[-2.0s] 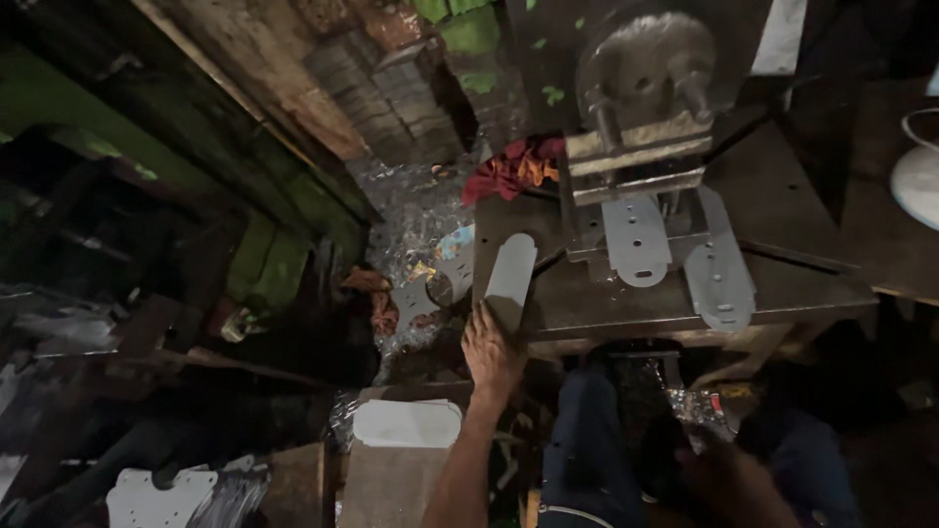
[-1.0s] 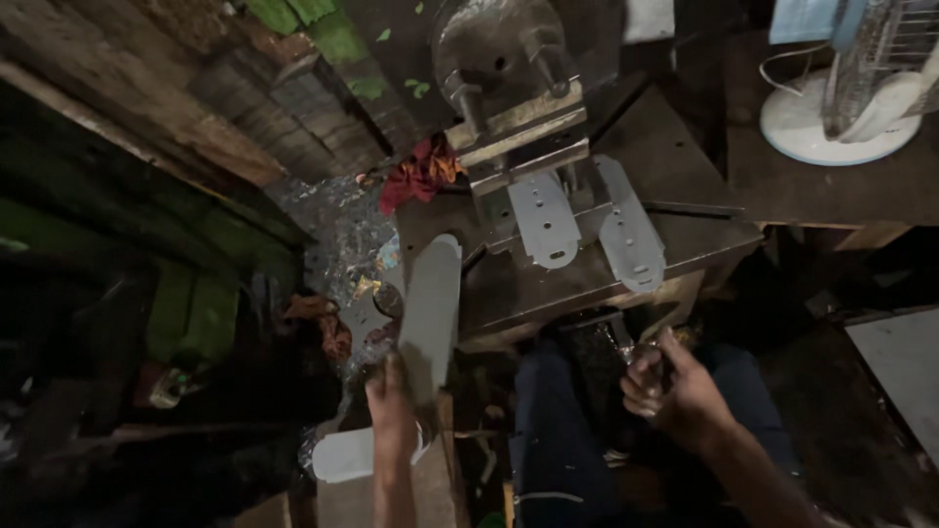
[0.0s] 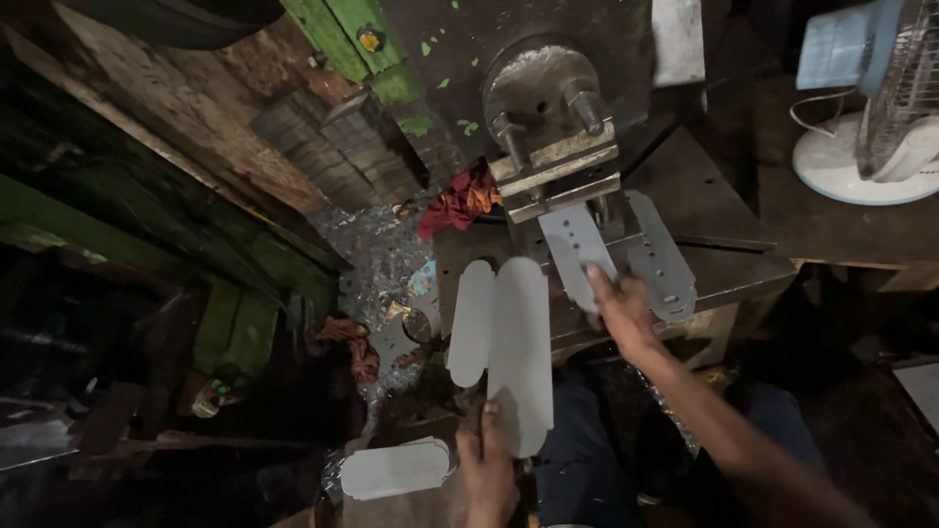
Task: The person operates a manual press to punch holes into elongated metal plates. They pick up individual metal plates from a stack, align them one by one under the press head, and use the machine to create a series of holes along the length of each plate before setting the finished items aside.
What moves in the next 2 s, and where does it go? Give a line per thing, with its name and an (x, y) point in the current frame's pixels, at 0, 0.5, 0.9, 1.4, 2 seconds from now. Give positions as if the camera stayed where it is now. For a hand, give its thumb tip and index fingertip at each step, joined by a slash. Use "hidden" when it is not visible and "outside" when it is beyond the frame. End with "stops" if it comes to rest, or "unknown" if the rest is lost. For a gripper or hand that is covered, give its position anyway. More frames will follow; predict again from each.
grey elongated metal plate: (578, 255) (649, 394) (667, 389) (671, 392) (562, 405)
grey elongated metal plate: (519, 355) (579, 255) (585, 237) (579, 242) (579, 242)
left hand: (488, 406)/(489, 398) (567, 274)/(581, 279) (574, 253)/(593, 269) (558, 347)/(548, 344) (523, 457)/(527, 450)
right hand: (594, 272)/(591, 285) (686, 430)/(691, 424) (711, 433)/(707, 429) (739, 408)/(744, 399) (631, 271)/(626, 294)

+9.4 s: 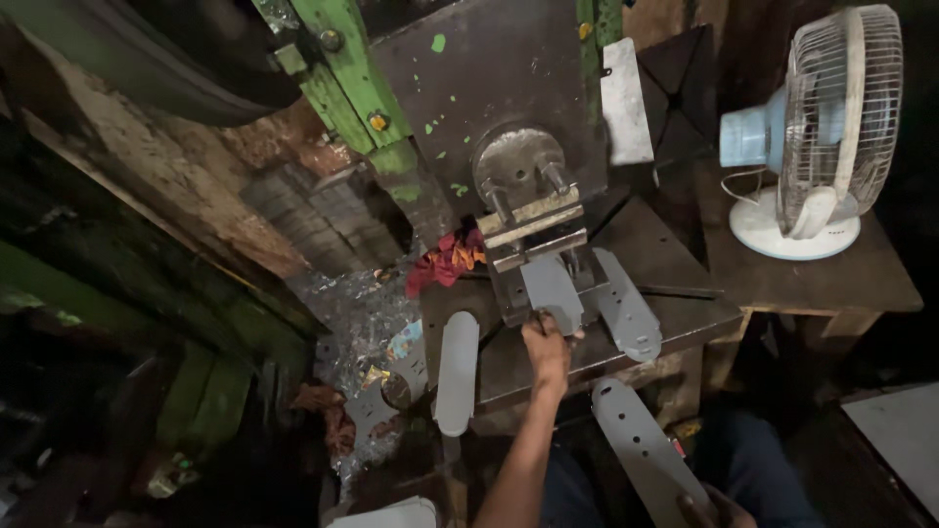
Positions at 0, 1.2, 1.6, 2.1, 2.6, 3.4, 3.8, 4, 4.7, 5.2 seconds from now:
grey elongated metal plate: (648, 455) (572, 439) (512, 347) (555, 291) (554, 291) (557, 298) (561, 315) (611, 411) (663, 432) (683, 351)
grey elongated metal plate: (552, 292) (547, 291) (555, 322) (651, 440) (659, 445) (594, 450) (522, 381) (535, 319) (554, 290) (553, 302)
left hand: (547, 312)/(557, 315) (543, 506)/(542, 491) (497, 399)/(493, 397) (548, 313)/(558, 317) (542, 319)/(549, 321) (548, 503)/(553, 500) (508, 439)/(496, 440) (529, 367)/(515, 369) (553, 316)/(550, 319) (543, 333)/(544, 337)
right hand: (675, 482)/(687, 471) (602, 321)/(610, 334) (568, 358)/(567, 371) (675, 477)/(682, 462) (690, 482)/(698, 471) (626, 340)/(629, 340) (575, 346)/(571, 349) (633, 444)/(630, 445) (696, 476)/(707, 473) (713, 388)/(702, 387)

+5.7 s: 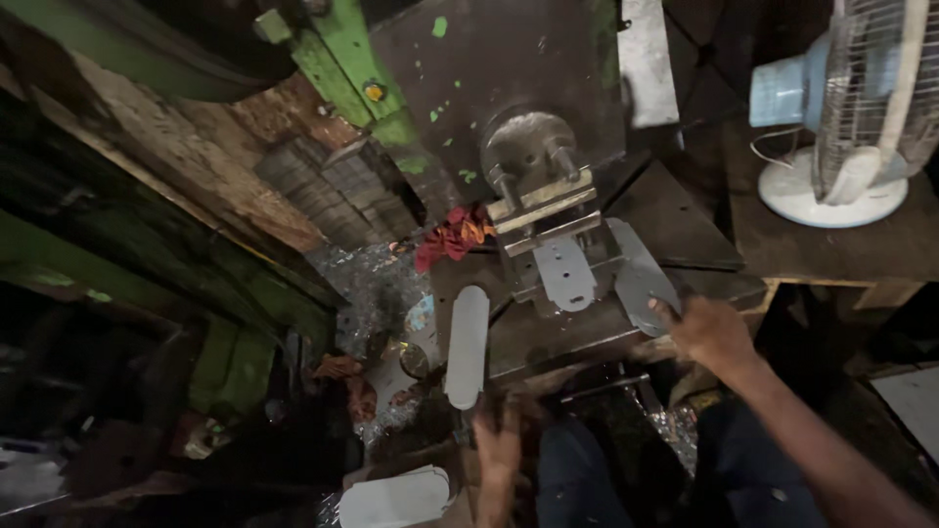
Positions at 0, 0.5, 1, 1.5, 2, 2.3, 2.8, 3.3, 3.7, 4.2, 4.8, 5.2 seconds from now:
grey elongated metal plate: (563, 270) (569, 283) (670, 275) (653, 279) stops
grey elongated metal plate: (468, 346) (468, 346) (472, 333) (443, 345) (562, 283) (570, 269) (570, 273) (570, 276) (571, 294) (642, 388) (655, 430) (668, 437)
grey elongated metal plate: hidden hidden hidden (471, 343) (471, 343) (471, 343) (471, 343) (471, 343) (471, 343) (468, 339) (531, 312) (570, 262)
left hand: (513, 395)/(516, 386) (498, 369)/(456, 347) (498, 378)/(457, 356) (425, 385)/(427, 386) (552, 303)/(556, 307) (563, 282)/(579, 287) (555, 277)/(575, 280) (499, 381)/(467, 361) (497, 381)/(459, 371) (482, 376)/(456, 369) (525, 353)/(513, 355) (568, 278)/(578, 286)
right hand: (647, 302)/(681, 333) (586, 311)/(583, 310) (680, 288)/(699, 298) (679, 428)/(687, 406) (670, 481)/(659, 456) (680, 502)/(676, 471) (672, 500)/(669, 470) (621, 315)/(613, 333) (587, 314)/(587, 319) (676, 429)/(667, 419) (698, 467)/(700, 454) (708, 476)/(707, 457)

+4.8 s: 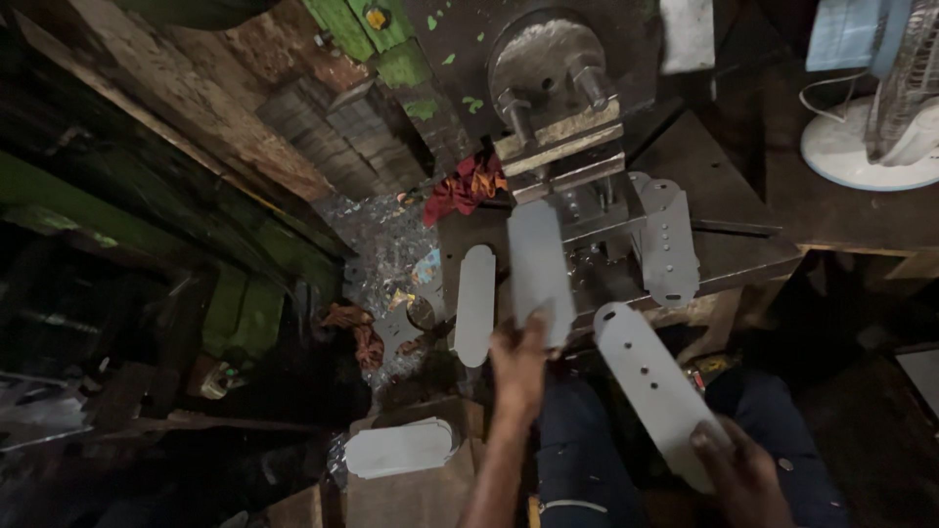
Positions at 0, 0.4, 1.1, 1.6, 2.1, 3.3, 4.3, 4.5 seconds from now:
grey elongated metal plate: (659, 396) (672, 403) (695, 398) (616, 421) (607, 445) (626, 455) (552, 382) (545, 350)
grey elongated metal plate: (540, 274) (583, 223) (586, 236) (586, 236) (586, 236) (586, 236) (582, 226) (587, 275)
left hand: (532, 317)/(519, 318) (579, 241)/(589, 249) (608, 355)/(637, 364) (620, 457)/(616, 461) (605, 471)/(581, 446) (547, 397)/(532, 403) (541, 459)/(539, 448) (531, 408)/(521, 405)
right hand: (701, 434)/(703, 421) (710, 442)/(710, 424) (739, 438)/(744, 435) (668, 300)/(718, 276) (645, 287)/(695, 234) (671, 488)/(653, 428) (592, 242)/(606, 247) (614, 313)/(617, 304)

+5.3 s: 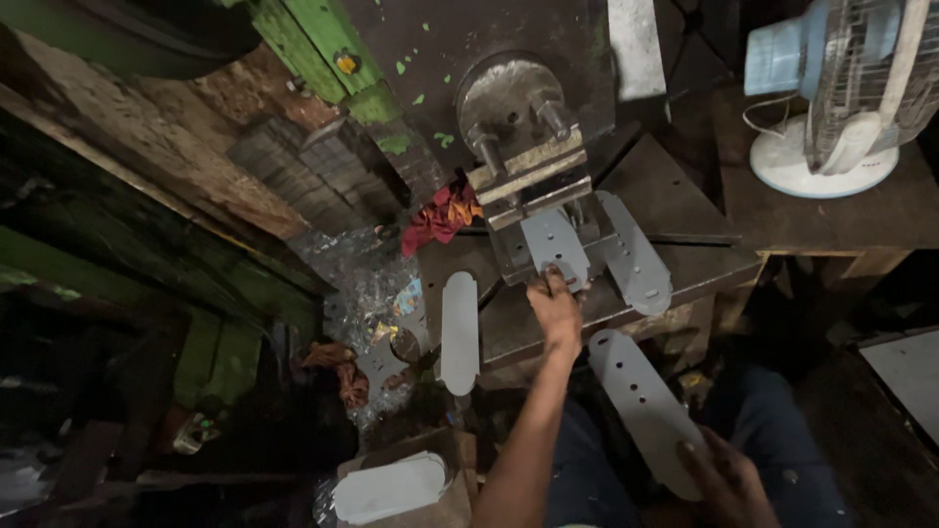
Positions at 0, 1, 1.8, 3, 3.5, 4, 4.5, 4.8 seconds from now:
grey elongated metal plate: (556, 248) (550, 254) (643, 396) (647, 401) (562, 397) (687, 278) (630, 258) (630, 258)
grey elongated metal plate: (648, 412) (613, 425) (552, 257) (552, 248) stops
left hand: (553, 267)/(566, 272) (558, 463)/(567, 459) (540, 278)/(553, 285) (573, 425)/(581, 428) (527, 461)/(517, 448) (641, 461)/(643, 442) (580, 462)/(582, 446) (487, 395)/(465, 377)
right hand: (686, 444)/(684, 431) (630, 315)/(634, 299) (674, 427)/(682, 418) (699, 338)/(697, 315) (623, 273)/(622, 287) (693, 264)/(720, 239) (636, 258)/(658, 211) (631, 328)/(630, 311)

